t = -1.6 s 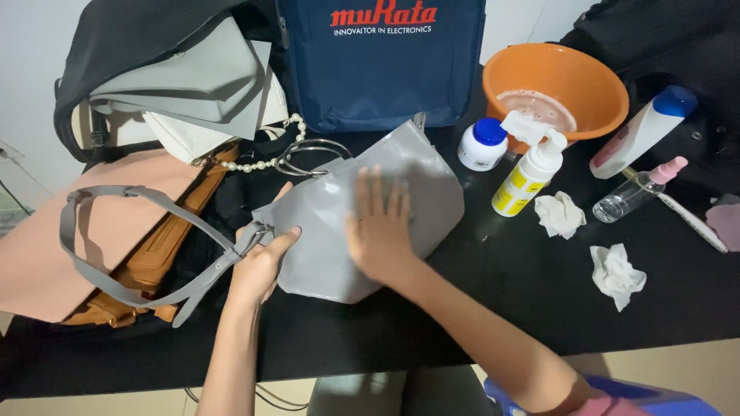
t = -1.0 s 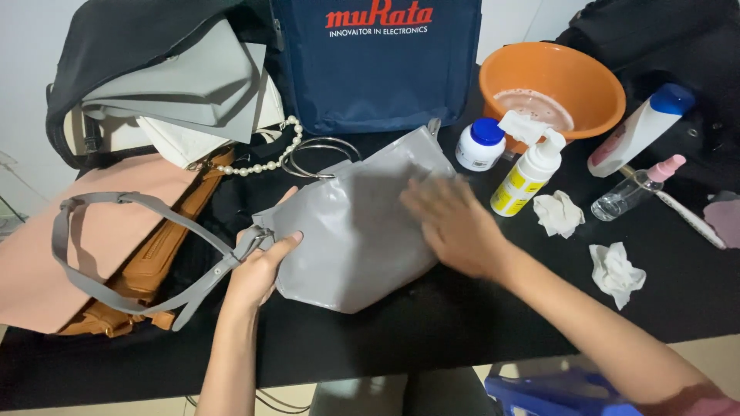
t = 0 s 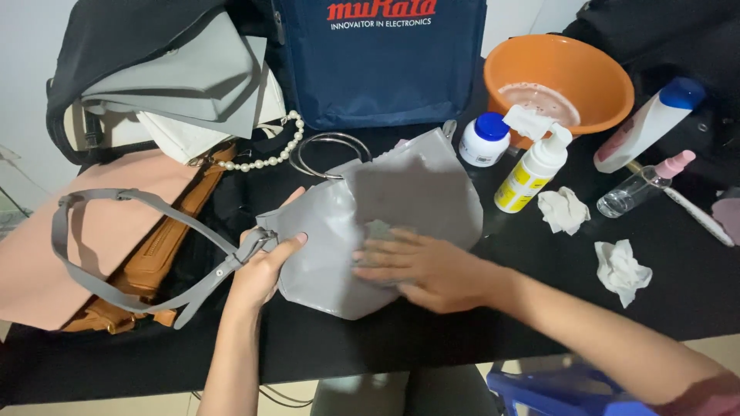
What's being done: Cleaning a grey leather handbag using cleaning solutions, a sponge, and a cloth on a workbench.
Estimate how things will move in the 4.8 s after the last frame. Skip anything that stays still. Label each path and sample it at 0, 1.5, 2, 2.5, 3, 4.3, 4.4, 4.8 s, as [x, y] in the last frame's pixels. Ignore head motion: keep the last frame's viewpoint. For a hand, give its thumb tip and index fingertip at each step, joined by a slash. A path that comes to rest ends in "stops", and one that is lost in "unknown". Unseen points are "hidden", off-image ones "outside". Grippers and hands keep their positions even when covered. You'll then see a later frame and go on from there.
grey leather handbag with metal ring handles: [376, 225] [381, 250] [361, 227] [370, 222] [363, 229] [368, 226] stops
green sponge cloth: [379, 248] [517, 204] [423, 186] [381, 255] [464, 196] [308, 211] hidden hidden
left hand: [316, 226]/[315, 221] [312, 246]/[311, 208] [298, 236]/[287, 195] [298, 234]/[281, 197] [297, 235]/[289, 200] [260, 212]/[264, 198] [247, 214]/[265, 199] [260, 232]/[282, 199]
right hand: [399, 285]/[358, 275] [550, 156]/[527, 159] [424, 206]/[413, 171] [377, 279]/[379, 241] [451, 222]/[444, 187] [287, 234]/[277, 195] [269, 259]/[255, 215] [351, 290]/[319, 260]

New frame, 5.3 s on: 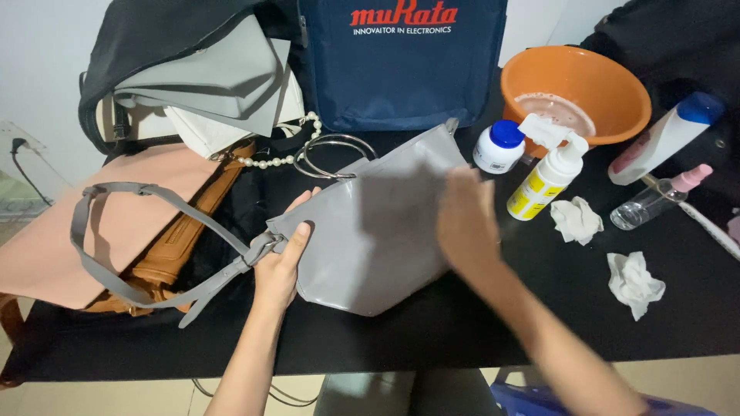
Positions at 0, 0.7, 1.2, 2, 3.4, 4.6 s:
green sponge cloth: hidden [370, 254] [461, 203] [460, 182] [368, 199] [408, 267]
left hand: [309, 221]/[309, 193] [305, 217]/[308, 191] [306, 218]/[308, 192] [304, 216]/[305, 193] [279, 223]/[305, 190] [298, 228]/[312, 196]
right hand: [438, 207]/[442, 175] [357, 295]/[343, 253] [451, 208]/[457, 182] [444, 187]/[451, 162] [368, 206]/[348, 181] [423, 250]/[392, 258]

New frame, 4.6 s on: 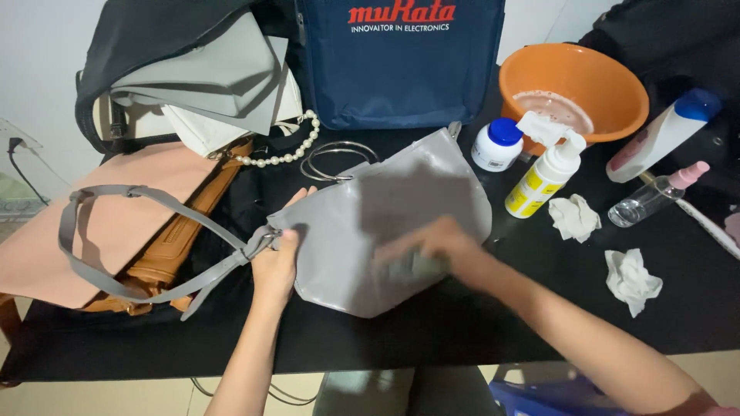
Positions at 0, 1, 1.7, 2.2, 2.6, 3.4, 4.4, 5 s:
green sponge cloth: [407, 266] [393, 293] [355, 265] [456, 220] [392, 228] [521, 241] [594, 243] [569, 234]
left hand: [297, 226]/[311, 194] [292, 217]/[305, 193] [320, 225]/[311, 193] [320, 226]/[313, 194] [317, 227]/[311, 193] [314, 228]/[307, 195] [312, 219]/[304, 191] [311, 238]/[307, 214]
right hand: [422, 249]/[390, 256] [409, 317]/[374, 296] [366, 296]/[339, 268] [460, 240]/[445, 216] [378, 265]/[379, 226] [519, 258]/[516, 223] [598, 202]/[572, 206] [619, 181]/[648, 148]

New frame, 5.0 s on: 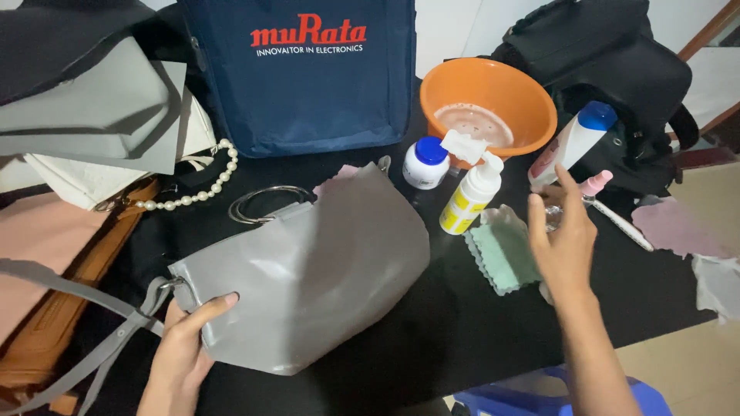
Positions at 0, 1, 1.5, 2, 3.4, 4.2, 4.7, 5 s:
grey leather handbag with metal ring handles: [312, 272] [321, 267] [321, 268] [320, 270] [315, 271] [305, 223] [313, 269] [314, 275]
white pump bottle with yellow label: [471, 195] [288, 281] [287, 283] [299, 280] [492, 193] [447, 151] [468, 188] [468, 188]
crumpled white tissue: [502, 216] [502, 216] [502, 216] [502, 216] [502, 216] [495, 212] [491, 210] [527, 207]
clear plastic bottle cap: hidden [466, 200] [466, 200] [466, 200] [536, 195] [508, 201] [493, 204] [493, 204]
left hand: [230, 296]/[225, 266] [240, 313]/[227, 265] [240, 315]/[229, 269] [238, 314]/[229, 269] [226, 314]/[223, 276] [233, 256]/[221, 217] [224, 308]/[222, 268] [223, 314]/[224, 269]
right hand: [535, 199]/[556, 167] [239, 314]/[222, 270] [243, 300]/[217, 262] [255, 289]/[212, 229] [517, 187]/[513, 181] [442, 168]/[467, 141] [497, 206]/[502, 210] [550, 186]/[545, 194]

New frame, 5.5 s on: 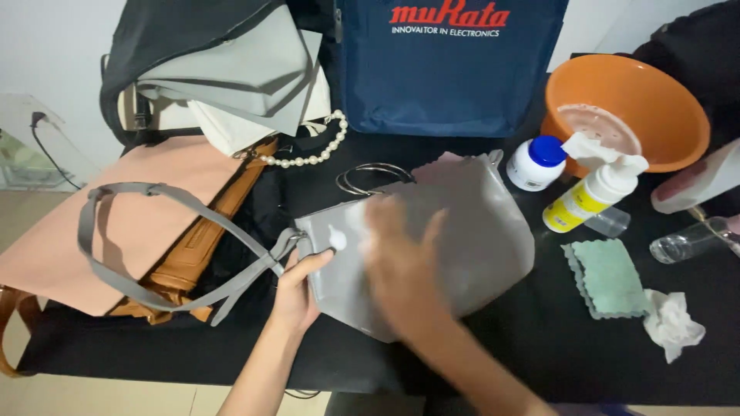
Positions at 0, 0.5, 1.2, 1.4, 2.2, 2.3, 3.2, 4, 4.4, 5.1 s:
grey leather handbag with metal ring handles: [419, 246] [420, 243] [419, 241] [423, 241] [415, 240] [418, 233] stops
crumpled white tissue: [363, 222] [329, 253] [358, 239] [342, 217] [381, 229] [358, 220] [360, 264] [395, 231] [349, 283] [335, 287]
left hand: [334, 254]/[330, 226] [291, 239]/[336, 237] [283, 242]/[334, 217] [287, 249]/[301, 295] [276, 229]/[334, 210] [282, 223]/[334, 210] [285, 230]/[337, 206] [299, 229]/[336, 210] [299, 232]/[337, 224] [293, 235]/[338, 243]
right hand: [369, 247]/[364, 208] [304, 302]/[315, 241] [333, 283]/[358, 223] [300, 274]/[332, 212] [358, 265]/[379, 211] [332, 265]/[353, 209] [324, 331]/[360, 258] [353, 279]/[373, 226] [339, 350]/[346, 300] [344, 350]/[326, 308]

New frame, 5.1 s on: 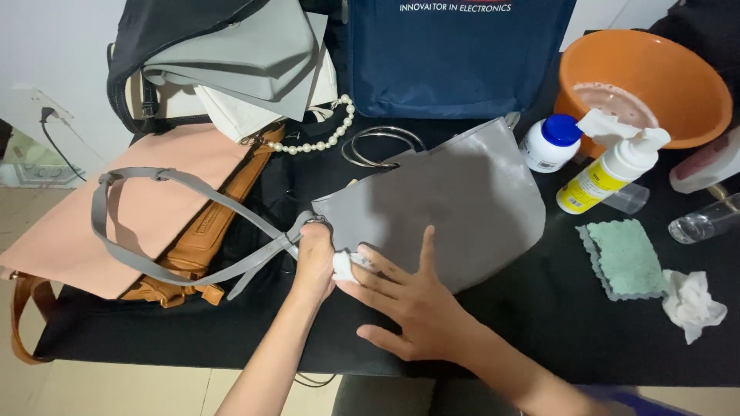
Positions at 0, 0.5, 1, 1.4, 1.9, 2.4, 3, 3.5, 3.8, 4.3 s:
crumpled white tissue: [348, 266] [388, 257] [391, 202] [443, 178] [368, 189] [358, 177] [354, 210] [359, 231] [416, 203] [417, 208]
left hand: [306, 214]/[351, 225] [313, 220]/[345, 223] [376, 221]/[359, 200] [370, 224]/[358, 195] [358, 247]/[359, 215] [356, 247]/[360, 215] [358, 248]/[350, 185] [355, 254]/[353, 184] [351, 223]/[352, 183] [329, 206]/[353, 183]
right hand: [357, 327]/[339, 286] [401, 316]/[386, 273] [389, 265]/[378, 219] [427, 219]/[429, 184] [359, 242]/[358, 193] [345, 243]/[347, 186] [343, 287]/[345, 224] [346, 315]/[349, 248] [401, 260]/[405, 209] [403, 271]/[413, 220]

